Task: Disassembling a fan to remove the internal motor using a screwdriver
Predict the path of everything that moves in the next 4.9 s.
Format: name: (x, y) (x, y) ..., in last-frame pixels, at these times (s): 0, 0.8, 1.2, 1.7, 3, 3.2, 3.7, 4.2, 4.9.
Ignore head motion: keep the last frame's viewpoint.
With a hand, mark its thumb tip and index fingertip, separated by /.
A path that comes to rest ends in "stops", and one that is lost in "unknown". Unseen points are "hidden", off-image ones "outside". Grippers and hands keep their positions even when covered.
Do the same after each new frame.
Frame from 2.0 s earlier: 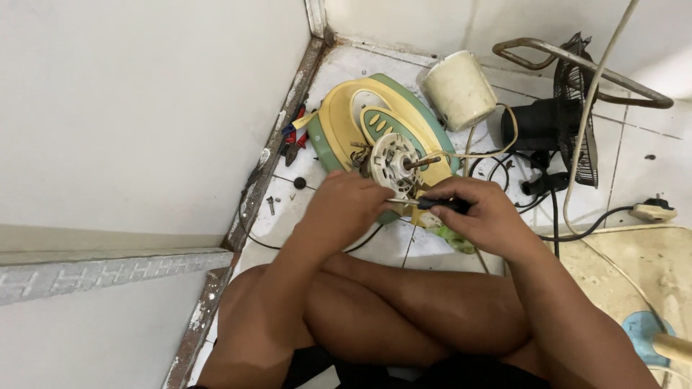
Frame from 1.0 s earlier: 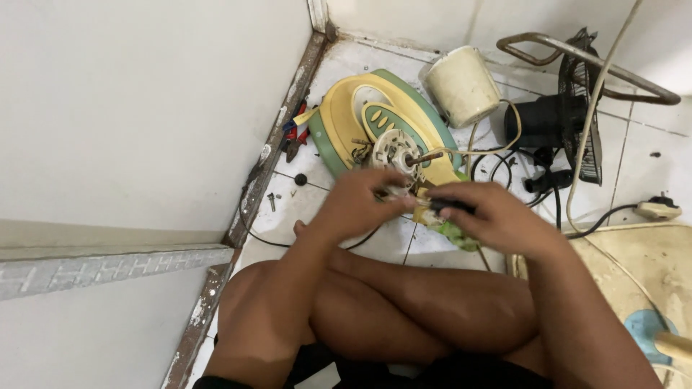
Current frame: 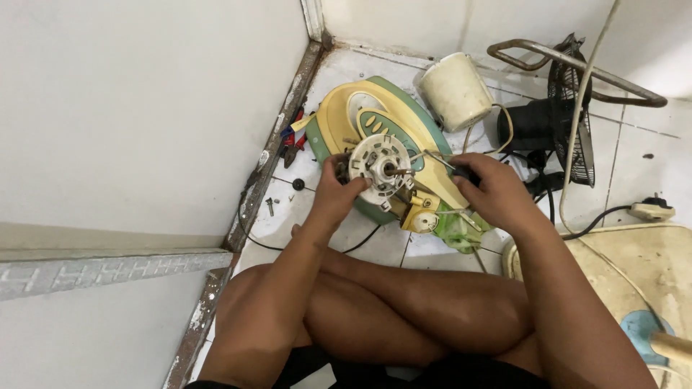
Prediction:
black-handled screwdriver: (455, 169) (439, 175) hidden hidden hidden (465, 177) hidden hidden hidden
round white plastic mounting plate: (381, 170) (394, 174) (399, 178) (402, 177) (400, 180) (394, 173) (402, 173) stops
metal fan motor with shaft: (358, 169) (375, 157) (381, 158) (383, 158) (393, 173) (390, 174) (397, 172) (395, 163) (391, 153)
left hand: (374, 173)/(348, 152) (377, 192)/(360, 153) (381, 196)/(364, 155) (384, 188)/(367, 157) (377, 184)/(366, 165) (372, 179)/(363, 161) (381, 185)/(369, 167) (387, 188)/(372, 156) (388, 184)/(377, 162)
right hand: (456, 182)/(451, 163) (436, 179)/(442, 181) (429, 167)/(442, 189) (432, 166)/(450, 194) (433, 182)/(451, 206) (449, 186)/(459, 185) (404, 199)/(427, 167) (417, 199)/(424, 169) (406, 194)/(428, 165)

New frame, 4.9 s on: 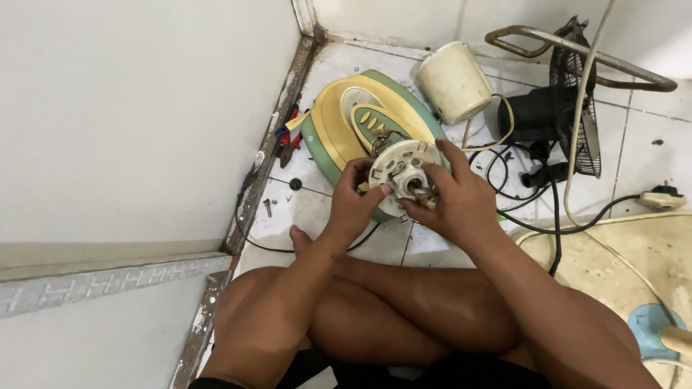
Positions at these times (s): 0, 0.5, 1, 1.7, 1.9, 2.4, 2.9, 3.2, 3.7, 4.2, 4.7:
metal fan motor with shaft: (389, 155) (390, 155) (388, 154) (388, 154) (388, 154) (382, 153) (378, 154) stops
left hand: (388, 186)/(376, 163) (388, 184)/(374, 170) (390, 185)/(373, 172) (390, 186)/(372, 175) (391, 187)/(373, 175) (391, 190)/(370, 178) (387, 188)/(365, 175) stops

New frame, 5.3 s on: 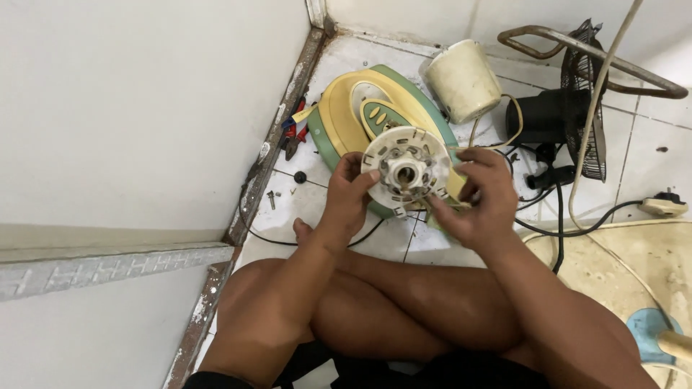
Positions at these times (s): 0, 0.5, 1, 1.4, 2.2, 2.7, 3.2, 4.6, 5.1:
black-handled screwdriver: hidden hidden (455, 192) (454, 194) (447, 202) (461, 202) (457, 206) (469, 199) (468, 196)
round white plastic mounting plate: (405, 169) (399, 163) (406, 158) (407, 157) (406, 168) (415, 171) (414, 174) (421, 177) (419, 168)
metal fan motor with shaft: (399, 170) (397, 169) (405, 165) (404, 164) (403, 171) (414, 174) (411, 175) (420, 178) (418, 172)
left hand: (382, 172)/(368, 160) (375, 159)/(369, 149) (381, 155)/(362, 134) (420, 188)/(396, 135) (419, 192)/(382, 149) (402, 190)/(391, 131) (404, 186)/(391, 130) (409, 196)/(407, 149) (407, 194)/(403, 142)
right hand: (430, 192)/(458, 171) (417, 190)/(437, 139) (433, 163)/(435, 155) (434, 164)/(437, 156) (431, 177)/(436, 165) (441, 179)/(446, 165) (433, 183)/(440, 172) (446, 174)/(456, 148) (449, 169)/(455, 152)

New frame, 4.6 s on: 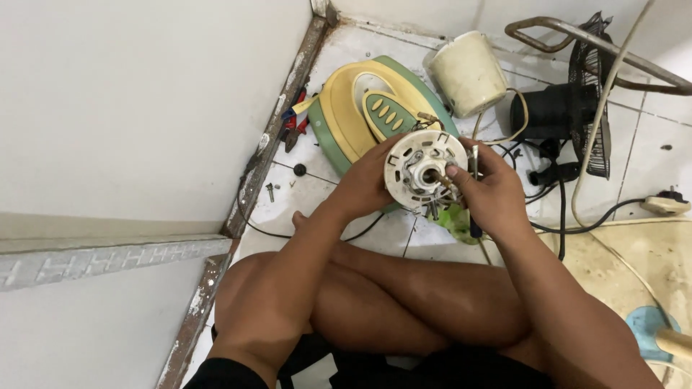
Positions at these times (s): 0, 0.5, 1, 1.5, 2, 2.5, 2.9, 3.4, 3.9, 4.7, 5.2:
black-handled screwdriver: (475, 193) (473, 190) (471, 189) (506, 166) (480, 194) (486, 192) (509, 158) (495, 158) (466, 169) (506, 159) (504, 161)
round white plastic mounting plate: (426, 170) (425, 161) (424, 159) (425, 152) (425, 153) (426, 152) (425, 153) (421, 154) (422, 158) (414, 166) (412, 163)
metal fan motor with shaft: (425, 171) (424, 165) (423, 163) (424, 157) (425, 157) (426, 156) (424, 157) (419, 158) (400, 174) (400, 184) (401, 184)
left hand: (413, 188)/(413, 141) (411, 187)/(409, 133) (414, 185)/(407, 130) (414, 187)/(404, 132) (414, 186)/(405, 132) (414, 187)/(406, 131) (414, 186)/(406, 132) (418, 187)/(402, 137) (417, 195)/(399, 149) (430, 203)/(394, 143) (422, 200)/(400, 164)
right hand: (452, 167)/(463, 141) (455, 162)/(462, 145) (454, 161)/(462, 144) (498, 178)/(497, 138) (491, 212)/(470, 182) (491, 207)/(486, 183) (507, 167)/(500, 168) (486, 158)/(480, 151) (448, 167)/(455, 163) (491, 165)/(500, 152) (491, 166)/(500, 152)

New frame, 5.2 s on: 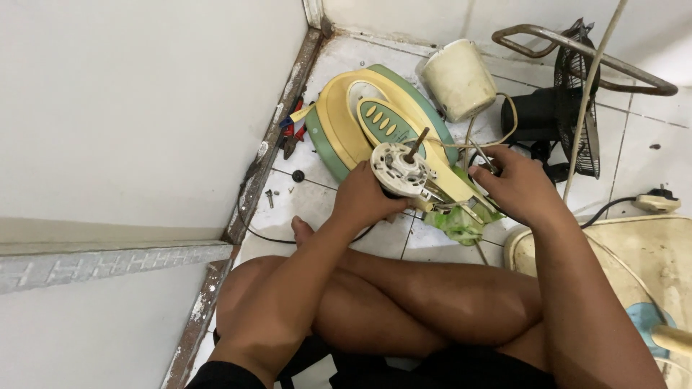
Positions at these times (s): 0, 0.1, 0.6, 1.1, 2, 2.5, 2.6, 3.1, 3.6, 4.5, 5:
black-handled screwdriver: (490, 164) (488, 165) (484, 166) (440, 179) (428, 178) (421, 192) (422, 188) (419, 188) (471, 161) (442, 155) (423, 151)
round white plastic mounting plate: (400, 170) (398, 173) (394, 179) (398, 178) (398, 178) (398, 178) (398, 178) (398, 178) (393, 177) (394, 180) (394, 183)
metal fan motor with shaft: (390, 190) (391, 195) (389, 204) (390, 208) stops
left hand: (411, 205)/(390, 171) (416, 206)/(389, 173) (420, 213)/(382, 174) (389, 175)/(388, 161) (386, 184)/(389, 179) (386, 198)/(390, 181) (388, 192)/(387, 182) (396, 188)/(397, 187) (397, 190)/(366, 149) (394, 175)/(383, 156) (394, 178)/(380, 159)
right hand: (478, 170)/(486, 156) (478, 171)/(485, 157) (474, 175)/(483, 160) (433, 194)/(423, 161) (439, 186)/(437, 168) (433, 203)/(431, 188) (435, 201)/(434, 187) (426, 200)/(424, 188) (491, 176)/(490, 158) (449, 131)/(458, 142) (419, 129)/(430, 127)

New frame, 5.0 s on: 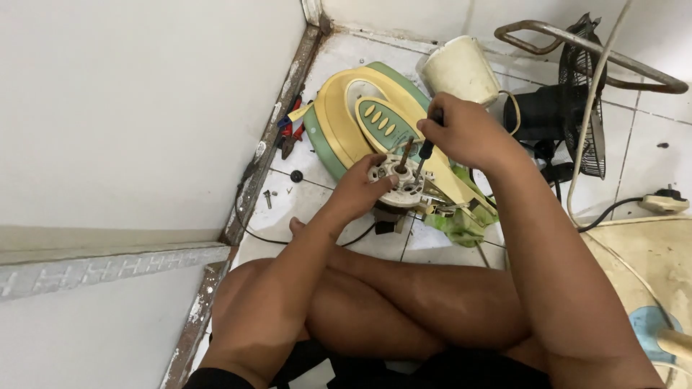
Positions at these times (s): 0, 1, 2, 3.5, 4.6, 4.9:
black-handled screwdriver: (427, 148) (430, 147) (435, 148) (459, 148) (487, 134) (516, 109)
round white plastic mounting plate: (397, 180) (396, 179) (395, 180) (404, 189) (413, 167) (384, 146)
metal fan motor with shaft: (390, 210) (391, 208) (388, 210) (402, 228) (397, 222) (397, 222)
left hand: (397, 175)/(383, 155) (398, 175)/(384, 155) (396, 177)/(381, 156) (406, 230)/(378, 161) (427, 203)/(404, 144) (395, 191)/(369, 116)
right hand: (423, 126)/(434, 124) (428, 125)/(437, 113) (439, 133)/(448, 117) (479, 139)/(476, 129) (530, 132)/(528, 124) (552, 139)/(560, 122)

